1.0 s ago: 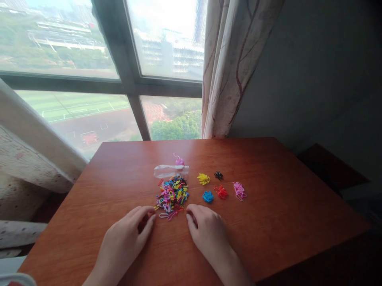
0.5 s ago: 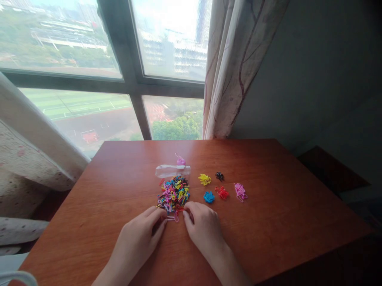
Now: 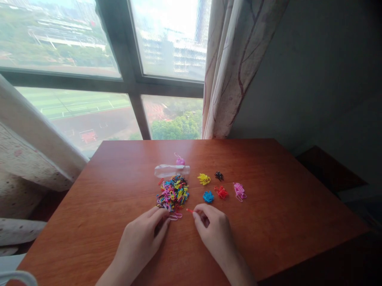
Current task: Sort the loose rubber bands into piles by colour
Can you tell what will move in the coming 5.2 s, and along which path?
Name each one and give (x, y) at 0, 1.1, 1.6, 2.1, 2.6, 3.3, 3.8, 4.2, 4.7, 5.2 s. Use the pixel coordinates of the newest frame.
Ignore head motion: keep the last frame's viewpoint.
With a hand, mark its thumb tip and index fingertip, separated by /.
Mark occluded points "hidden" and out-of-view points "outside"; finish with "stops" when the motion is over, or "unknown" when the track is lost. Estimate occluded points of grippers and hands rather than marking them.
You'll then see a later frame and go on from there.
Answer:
red rubber band: (191, 211) (218, 199) stops
light pink rubber band: (173, 218) (173, 218) (173, 218) (173, 218) (179, 221) (185, 221) (234, 193) (243, 195) (241, 196) hidden
right hand: (197, 212)/(195, 217) (223, 199)/(220, 201) (195, 215)/(191, 220) (192, 218)/(188, 223) (186, 224)/(183, 225) (188, 223)/(186, 228) (236, 199)/(234, 201) (247, 197)/(244, 198) (243, 199)/(240, 199) (203, 211)/(199, 216)

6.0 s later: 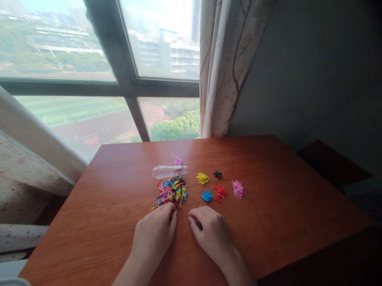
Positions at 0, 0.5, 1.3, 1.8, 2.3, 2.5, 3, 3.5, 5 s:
black rubber band: hidden hidden (178, 215) (178, 215) (178, 215) (178, 215) (178, 215) (178, 215) (218, 173)
left hand: (173, 213)/(173, 217) (174, 211)/(174, 214) (173, 213)/(176, 214) (213, 191)/(213, 195) (207, 188)/(207, 190) (208, 191)/(209, 192) (208, 193)/(210, 195) (165, 219)/(171, 219) (165, 224)/(171, 223)
right hand: (194, 217)/(191, 223) (194, 218)/(191, 223) (194, 217)/(191, 223) (195, 219)/(193, 224) (218, 211)/(210, 209) (221, 209)/(215, 201) (219, 209)/(213, 203) (193, 219)/(188, 218) (223, 174)/(221, 175)

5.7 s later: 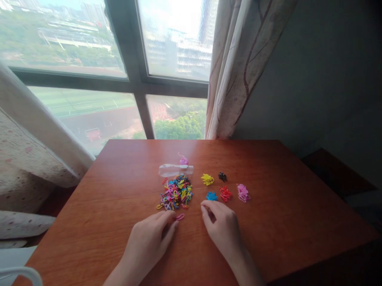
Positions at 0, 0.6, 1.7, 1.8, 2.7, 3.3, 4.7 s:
hot pink rubber band: (180, 217) (180, 216) (242, 190) (243, 191) hidden hidden hidden
left hand: (174, 222)/(176, 221) (174, 221)/(176, 222) (240, 190)/(240, 191) (239, 189)/(240, 190) (159, 200)/(160, 197) (173, 212)/(176, 211) (167, 206)/(168, 202)
right hand: (206, 207)/(201, 208) (197, 220)/(192, 224) (200, 225)/(194, 224) (200, 224)/(194, 224) (197, 218)/(191, 217) (192, 206)/(189, 195) (184, 204)/(179, 196)

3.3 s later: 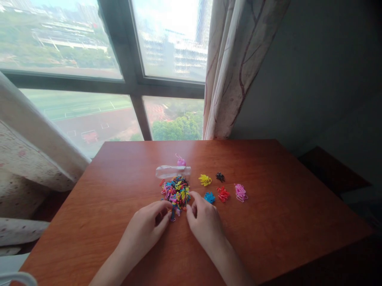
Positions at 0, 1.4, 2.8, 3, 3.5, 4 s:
light pink rubber band: hidden hidden (179, 211) (177, 212) (189, 219) (190, 221)
left hand: (170, 214)/(174, 213) (165, 208)/(166, 204) (170, 221)/(172, 223) (168, 220)/(170, 221) stops
right hand: (190, 207)/(187, 196) (182, 205)/(177, 197) (184, 216)/(178, 212) (182, 216)/(176, 218) (193, 217)/(189, 220) (198, 222)/(192, 220)

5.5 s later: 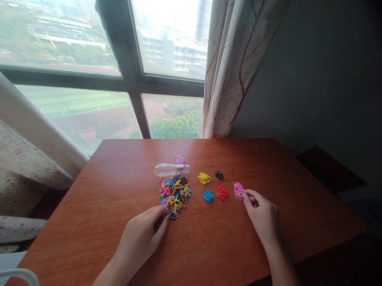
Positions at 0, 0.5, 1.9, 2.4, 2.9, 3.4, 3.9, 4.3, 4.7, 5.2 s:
black rubber band: hidden hidden hidden hidden hidden hidden hidden hidden (170, 212) (218, 172)
left hand: (167, 218)/(170, 218) (165, 217)/(169, 217) (166, 218)/(169, 217) (165, 219)/(168, 218) (165, 220)/(168, 220) (166, 221)/(169, 220) (165, 221)/(169, 221) (164, 221)/(169, 222) (167, 217)/(171, 217) (215, 173)/(214, 170)
right hand: (244, 194)/(243, 194) (189, 214)/(183, 217) (184, 220)/(180, 223) stops

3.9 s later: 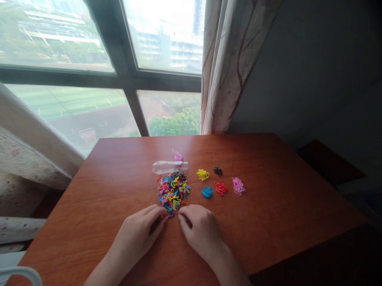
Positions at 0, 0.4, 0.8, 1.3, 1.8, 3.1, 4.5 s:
black rubber band: hidden hidden (168, 209) (216, 168) (217, 170) hidden hidden
pink rubber band: hidden hidden hidden hidden hidden (175, 210) (240, 187)
left hand: (163, 218)/(168, 218) (163, 218)/(168, 219) (165, 214)/(169, 215) (213, 169)/(213, 166) (207, 174)/(206, 172) (162, 219)/(167, 218) (163, 218)/(167, 217)
right hand: (183, 216)/(179, 219) (183, 216)/(179, 220) (183, 216)/(179, 219) (183, 216)/(180, 220) (183, 216)/(180, 220) (180, 213)/(178, 218) (245, 189)/(244, 187)

